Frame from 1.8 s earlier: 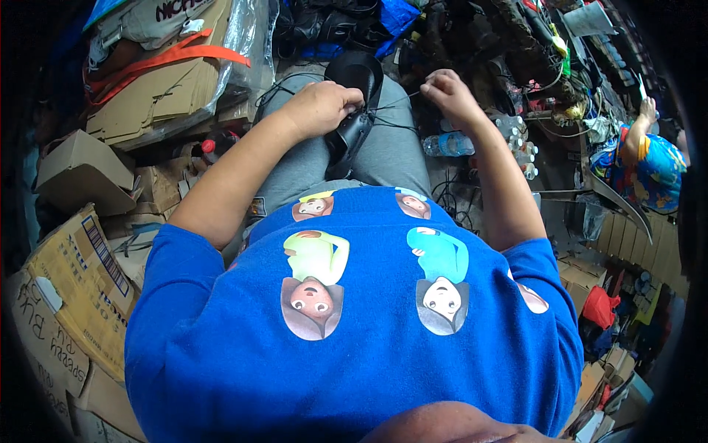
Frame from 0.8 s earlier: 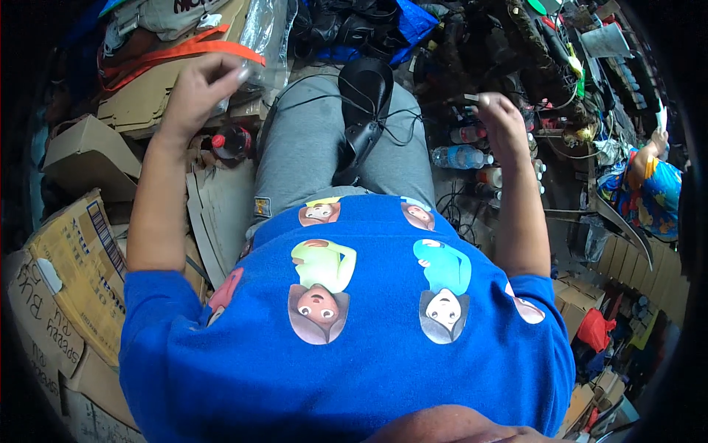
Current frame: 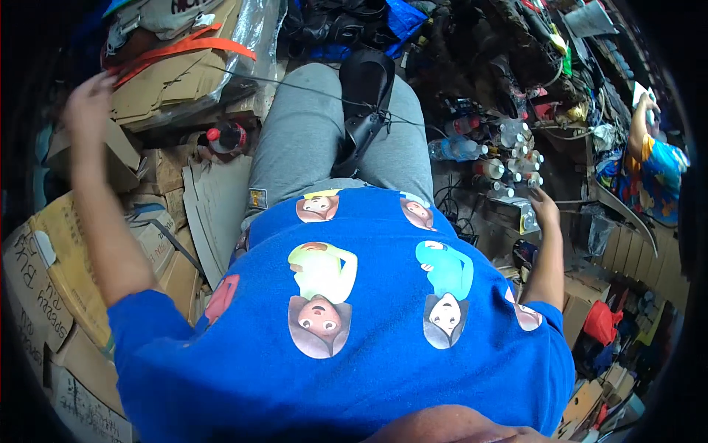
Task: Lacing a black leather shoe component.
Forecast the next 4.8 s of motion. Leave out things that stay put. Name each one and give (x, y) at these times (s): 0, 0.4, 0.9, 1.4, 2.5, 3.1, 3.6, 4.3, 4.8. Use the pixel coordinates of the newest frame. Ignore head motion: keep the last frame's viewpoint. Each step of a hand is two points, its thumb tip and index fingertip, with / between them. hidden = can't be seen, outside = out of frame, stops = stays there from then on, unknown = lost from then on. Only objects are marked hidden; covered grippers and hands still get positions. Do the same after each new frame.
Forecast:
black leather shoe upper: (365, 107) (389, 114) (390, 114) (386, 118) (378, 120) (380, 116) (376, 114) (373, 119) (377, 115)
thin black lace with needles: (382, 112) (402, 119) (405, 121) (406, 115) (395, 116) stops
left hand: (105, 79)/(103, 71) (347, 100)/(342, 99) (328, 82)/(341, 54) (396, 113)/(396, 101) (382, 115)/(400, 115) (349, 107)/(360, 88) (293, 33)/(287, 60) (392, 94)/(396, 61) (398, 99)/(399, 77)
right hand: (529, 198)/(534, 187) (422, 134)/(428, 142) (472, 140)/(468, 129) (425, 119)/(420, 111) (416, 131)/(405, 123) (412, 126)/(412, 116) (470, 93)/(464, 120) (402, 123)/(411, 119) (426, 131)/(424, 124)

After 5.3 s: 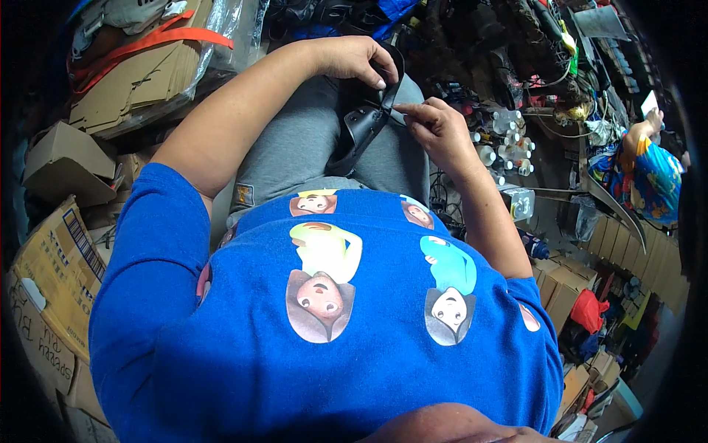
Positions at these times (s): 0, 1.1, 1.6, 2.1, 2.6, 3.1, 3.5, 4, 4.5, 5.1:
thin black lace with needles: (387, 109) (387, 108) (388, 109) (369, 99) (364, 98) (381, 106) stops
left hand: (381, 88)/(392, 83) (383, 94)/(399, 89) (377, 101)/(400, 87) (243, 25)/(260, 6) (282, 109)/(290, 101) (352, 89)/(359, 83) (357, 98)/(368, 96) (366, 96)/(374, 92) (359, 99)/(367, 95) (347, 97)/(361, 95)

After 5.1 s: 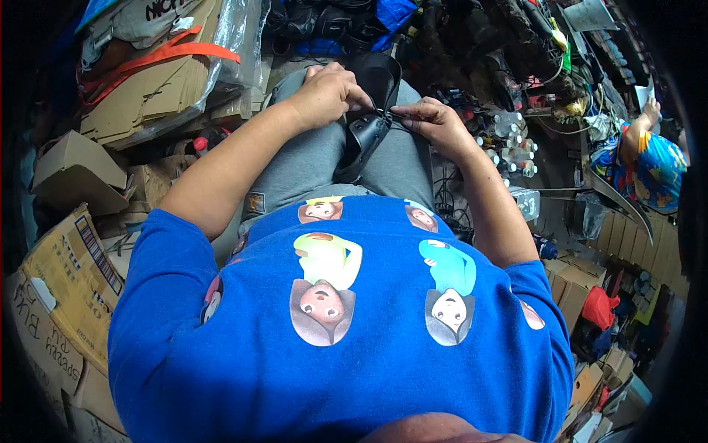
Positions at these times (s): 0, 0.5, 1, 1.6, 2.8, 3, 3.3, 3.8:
left hand: (351, 107)/(364, 105) (353, 114)/(366, 110) (359, 104)/(371, 102) (360, 114)/(371, 100) (369, 108)/(368, 104) (369, 108)/(368, 103) (359, 109)/(363, 105) (267, 69)/(268, 68)
right hand: (404, 124)/(394, 109) (404, 128)/(394, 112) (404, 121)/(391, 109) (397, 123)/(391, 109) (435, 111)/(435, 112) (439, 97)/(442, 92) (399, 117)/(395, 111) (475, 78)/(467, 75)

